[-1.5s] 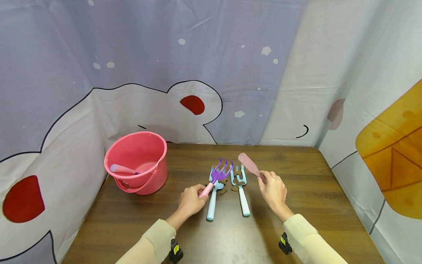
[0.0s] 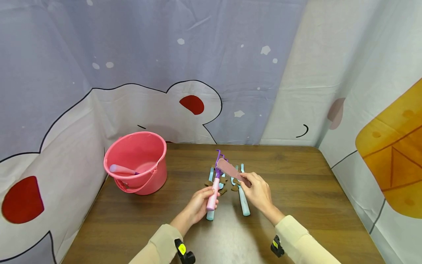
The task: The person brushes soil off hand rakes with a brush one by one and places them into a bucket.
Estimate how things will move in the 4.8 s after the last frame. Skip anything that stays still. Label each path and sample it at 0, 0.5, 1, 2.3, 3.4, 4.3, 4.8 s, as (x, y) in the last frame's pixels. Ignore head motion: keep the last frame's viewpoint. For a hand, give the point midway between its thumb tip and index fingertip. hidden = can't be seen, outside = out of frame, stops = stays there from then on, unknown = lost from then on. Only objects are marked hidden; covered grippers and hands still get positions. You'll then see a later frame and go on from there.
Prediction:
pink brush: (231, 171) (227, 174) (229, 172) (242, 163) (230, 177) (236, 172) (242, 164)
purple hand rake with pink handle: (217, 180) (217, 181) (218, 182) (221, 186) stops
left hand: (216, 189) (217, 188) (218, 190) (219, 195) (217, 193) (218, 195) (219, 197)
right hand: (240, 178) (236, 180) (237, 179) (248, 171) (238, 182) (244, 178) (248, 173)

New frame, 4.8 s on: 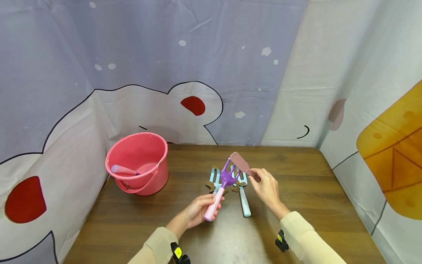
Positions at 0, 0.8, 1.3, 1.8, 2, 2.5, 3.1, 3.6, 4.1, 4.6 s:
pink brush: (243, 165) (251, 166) (252, 169) (251, 172) (251, 171) (251, 173) (250, 175) stops
purple hand rake with pink handle: (222, 188) (215, 185) (208, 180) (199, 172) (194, 167) (175, 156) (150, 149) (133, 150) (133, 155) (138, 160)
left hand: (220, 198) (211, 195) (203, 188) (192, 177) (186, 173) (166, 162) (140, 155) (125, 156) (126, 160) (133, 161)
right hand: (249, 174) (257, 174) (259, 176) (259, 179) (258, 178) (259, 180) (259, 181) stops

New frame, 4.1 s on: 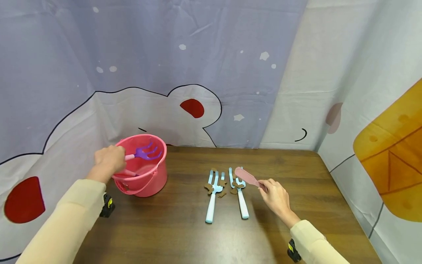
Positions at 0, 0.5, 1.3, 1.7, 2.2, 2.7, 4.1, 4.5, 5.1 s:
purple hand rake with pink handle: (133, 156) (137, 161) (141, 170) (137, 171) (132, 173) hidden (132, 172) stops
left hand: (125, 161) (132, 162) (138, 169) (133, 167) (132, 159) (151, 154) (197, 176) (204, 185) (212, 198)

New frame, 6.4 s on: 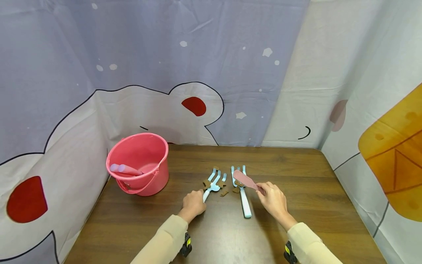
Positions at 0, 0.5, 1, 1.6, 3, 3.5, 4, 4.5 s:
pink brush: (247, 181) (244, 182) (238, 182) (229, 186) (241, 184) (239, 184) (228, 187) (236, 184)
left hand: (203, 200) (200, 200) (200, 199) (203, 196) (197, 194) (196, 192) (202, 193) (200, 193)
right hand: (256, 187) (253, 187) (247, 188) (239, 191) (251, 189) (249, 190) (238, 191) (245, 191)

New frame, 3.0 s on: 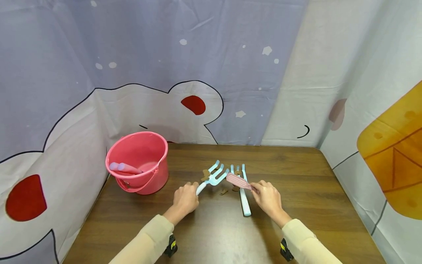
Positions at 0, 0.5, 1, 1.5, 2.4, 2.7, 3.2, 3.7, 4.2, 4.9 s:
pink brush: (241, 183) (239, 183) (227, 186) (236, 182) (224, 184) (220, 186) (227, 184) (230, 179) (231, 176) (223, 185)
light blue hand rake with white handle: (203, 186) (202, 184) (208, 186) (205, 186) (211, 190) (212, 192) stops
left hand: (197, 192) (196, 191) (202, 191) (199, 192) (204, 195) (206, 196) stops
right hand: (251, 188) (248, 188) (238, 190) (245, 189) (235, 188) (232, 189) (237, 187) (240, 184) (241, 182) (234, 190)

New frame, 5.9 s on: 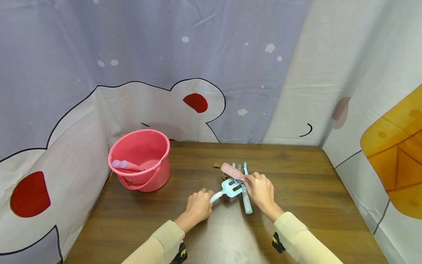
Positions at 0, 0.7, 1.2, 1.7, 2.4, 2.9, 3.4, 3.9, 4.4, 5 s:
pink brush: (235, 173) (226, 182) (232, 179) (235, 172) (246, 168) (246, 168) (243, 168) (233, 172) (231, 172) (237, 167)
light blue hand rake with white handle: (220, 194) (215, 190) (217, 191) (218, 192) (216, 189) (217, 183) (218, 181) (219, 181) (220, 182) (222, 184)
left hand: (211, 199) (209, 195) (210, 196) (210, 198) (211, 196) (216, 193) (217, 190) (218, 189) stops
right hand: (244, 179) (238, 188) (241, 186) (245, 179) (254, 176) (254, 176) (251, 176) (242, 178) (240, 178) (244, 174)

